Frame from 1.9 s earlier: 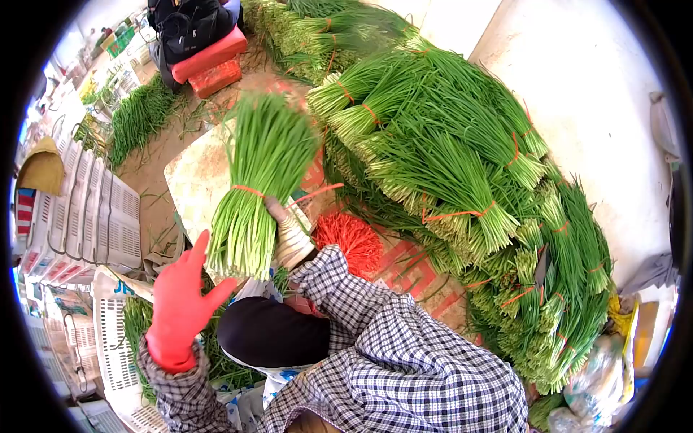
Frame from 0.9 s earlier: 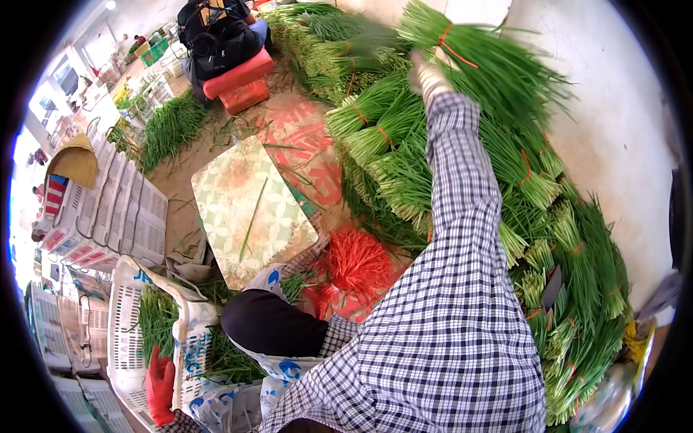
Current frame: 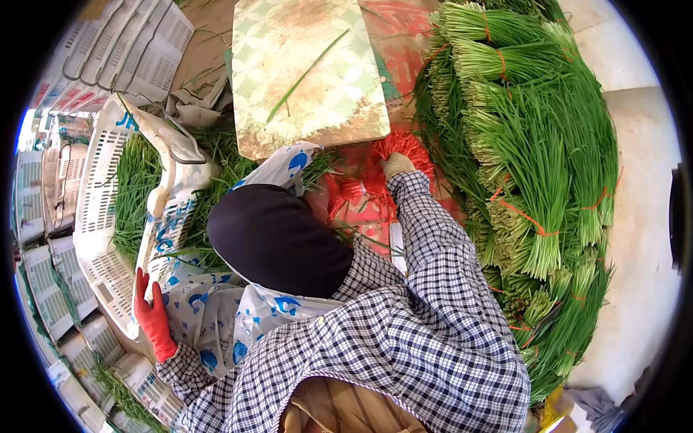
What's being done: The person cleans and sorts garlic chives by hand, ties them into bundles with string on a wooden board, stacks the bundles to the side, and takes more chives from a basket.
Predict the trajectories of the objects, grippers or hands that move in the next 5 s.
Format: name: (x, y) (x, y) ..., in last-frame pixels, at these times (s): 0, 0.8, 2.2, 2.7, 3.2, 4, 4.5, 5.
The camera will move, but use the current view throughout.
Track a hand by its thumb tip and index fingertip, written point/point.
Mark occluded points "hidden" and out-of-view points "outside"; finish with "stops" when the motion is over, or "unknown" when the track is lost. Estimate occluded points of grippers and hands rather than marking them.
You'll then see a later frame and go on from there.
red tying string: hidden (390, 49) (247, 61) stops
single chive leaf: (306, 74) (315, 61) hidden hidden hidden hidden hidden hidden
left hand: (153, 286)/(136, 268) (293, 113)/(292, 70) (136, 313)/(125, 303) (149, 314)/(144, 304) (156, 300)/(142, 292) (177, 317)/(179, 306) (173, 305)/(178, 295) (141, 314)/(139, 307)
right hand: (380, 163)/(391, 164) (385, 69)/(386, 80) (184, 199)/(171, 189) (207, 151)/(193, 142) (288, 93)/(283, 89) (320, 187)/(324, 184) (324, 177)/(328, 175) (344, 104)/(346, 106)

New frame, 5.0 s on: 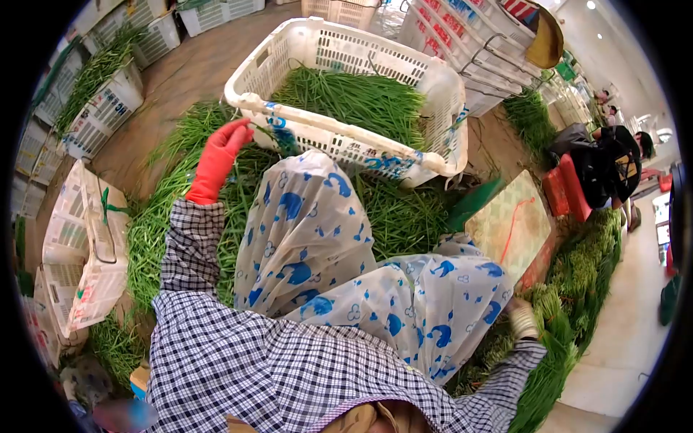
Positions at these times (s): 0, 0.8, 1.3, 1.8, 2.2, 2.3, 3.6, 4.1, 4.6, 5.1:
untied bunch of garlic chives: hidden (371, 88) (378, 101) (378, 51) (420, 16) (424, 13) (401, 259) (435, 175) (398, 160) (345, 222)
left hand: (244, 130)/(250, 122) (261, 98)/(258, 92) (261, 100)/(258, 93) (262, 98)/(257, 93) (276, 89)/(262, 65) (336, 90)/(326, 47) (402, 236)/(404, 232) (405, 297)/(410, 225) (302, 197)/(325, 126) (280, 290)/(289, 234)
right hand: (504, 300)/(500, 300) (319, 96)/(338, 70) (335, 92)/(337, 78) (372, 76)/(374, 73) (429, 52)/(429, 45) (442, 53)/(443, 34) (426, 247)/(406, 253) (449, 217)/(459, 177) (440, 189)/(413, 145) (446, 213)/(443, 194)

